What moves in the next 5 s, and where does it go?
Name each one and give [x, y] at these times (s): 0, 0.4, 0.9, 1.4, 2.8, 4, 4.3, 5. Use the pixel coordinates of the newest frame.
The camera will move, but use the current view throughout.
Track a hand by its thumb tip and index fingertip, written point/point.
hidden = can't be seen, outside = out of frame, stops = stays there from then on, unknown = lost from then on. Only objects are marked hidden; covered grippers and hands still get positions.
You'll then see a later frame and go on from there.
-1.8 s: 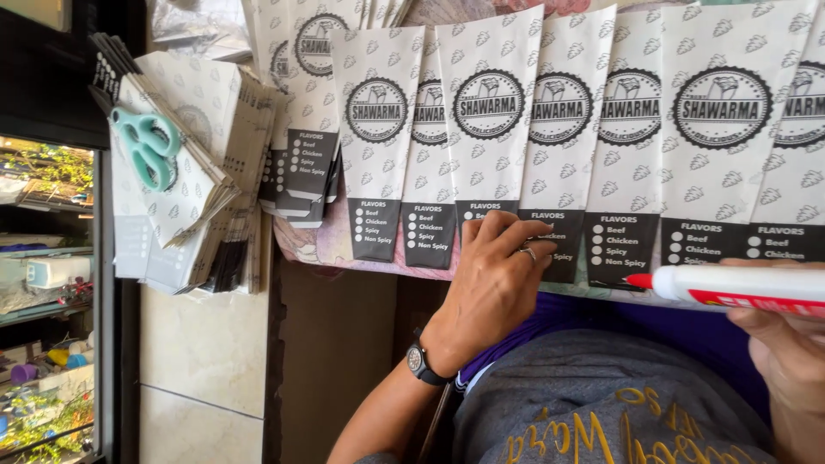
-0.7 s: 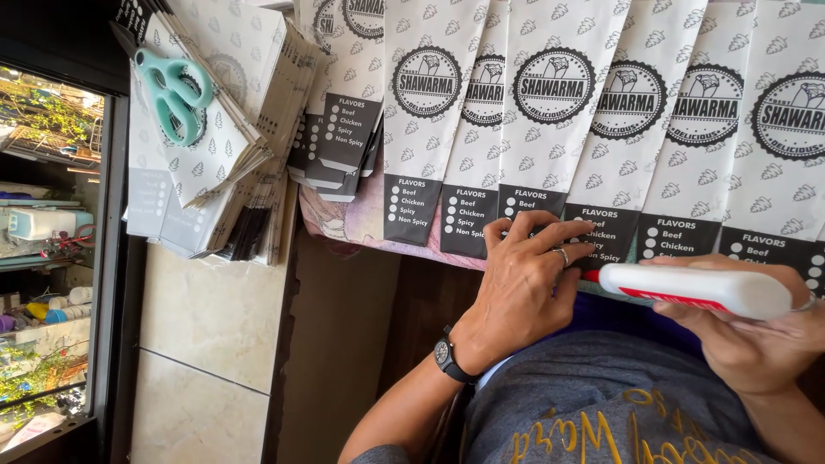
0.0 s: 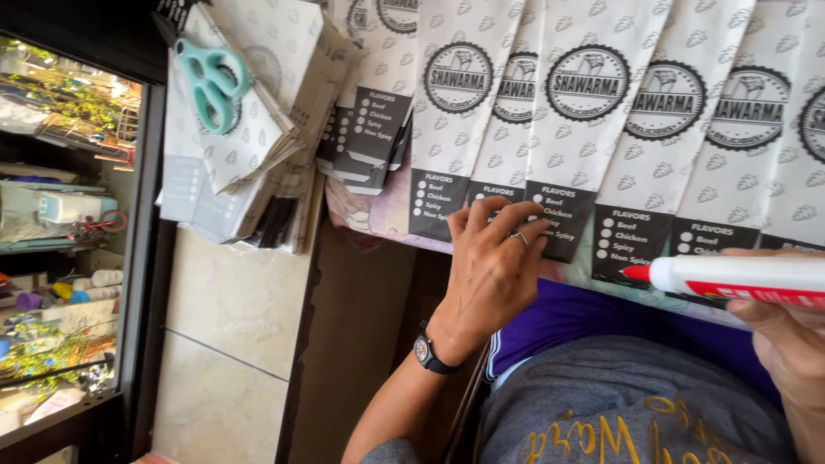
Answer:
white glue bottle with red tip: [754, 277] [654, 259] [684, 259] [614, 251] [598, 229] [597, 211] [521, 208] [531, 201]
left hand: [545, 236]/[552, 226] [539, 266]/[544, 234] [534, 253]/[540, 237] [513, 249]/[541, 236] [481, 256]/[483, 232] [428, 225]/[427, 217] [424, 243]/[427, 218] [422, 235]/[427, 221]
right hand: [735, 297]/[748, 257] [614, 269]/[621, 253] [644, 272]/[648, 253] [581, 270]/[587, 244] [567, 248]/[602, 222] [570, 229]/[610, 205] [504, 237]/[535, 207] [506, 225]/[527, 194]

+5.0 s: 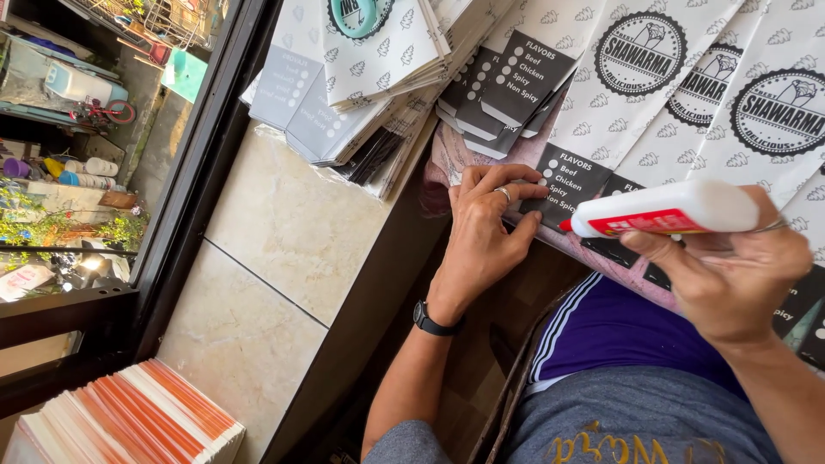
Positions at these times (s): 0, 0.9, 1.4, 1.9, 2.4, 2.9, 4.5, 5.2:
white glue bottle with red tip: [670, 210] [773, 229] outside outside outside stops
left hand: [534, 212]/[546, 199] [502, 227]/[547, 204] [713, 286]/[719, 281] outside outside outside outside outside
right hand: [633, 227]/[673, 201] [754, 265]/[792, 232] unknown

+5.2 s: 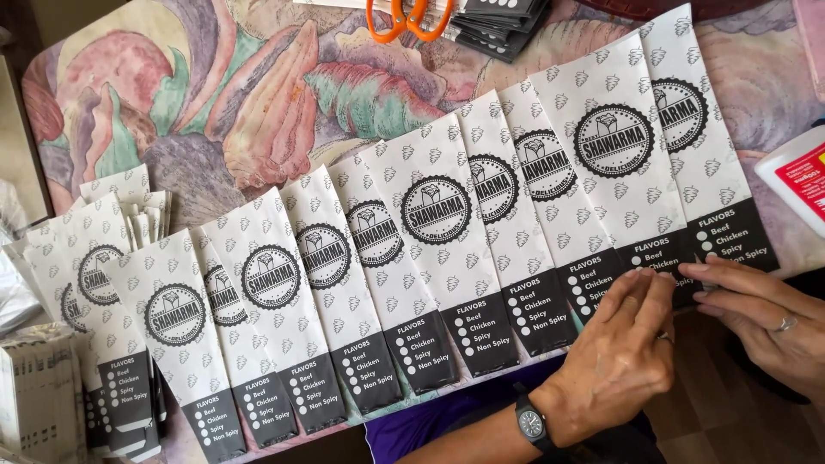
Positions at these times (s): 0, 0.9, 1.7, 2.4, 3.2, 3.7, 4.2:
left hand: [660, 324]/[658, 322] [650, 311]/[656, 294] [633, 341]/[660, 311] [593, 335]/[596, 334] [583, 331]/[599, 313] [531, 356]/[540, 343] [537, 340]/[534, 344]
right hand: [706, 313]/[695, 293] [697, 286]/[685, 275] [694, 306]/[673, 297] [639, 326]/[629, 314] [630, 308]/[617, 290] [578, 347]/[568, 327] [578, 328]/[575, 323]

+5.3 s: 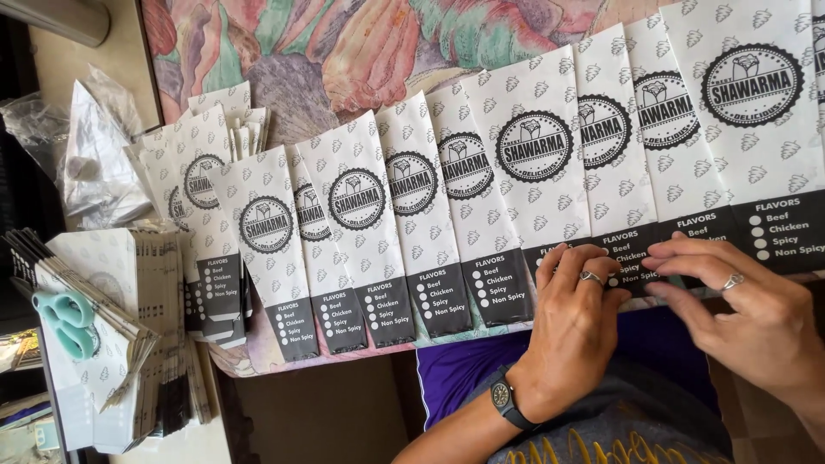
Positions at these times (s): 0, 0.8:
left hand: [619, 284]/[616, 271] [554, 323]/[555, 307]
right hand: [648, 285]/[653, 268] [592, 332]/[586, 305]

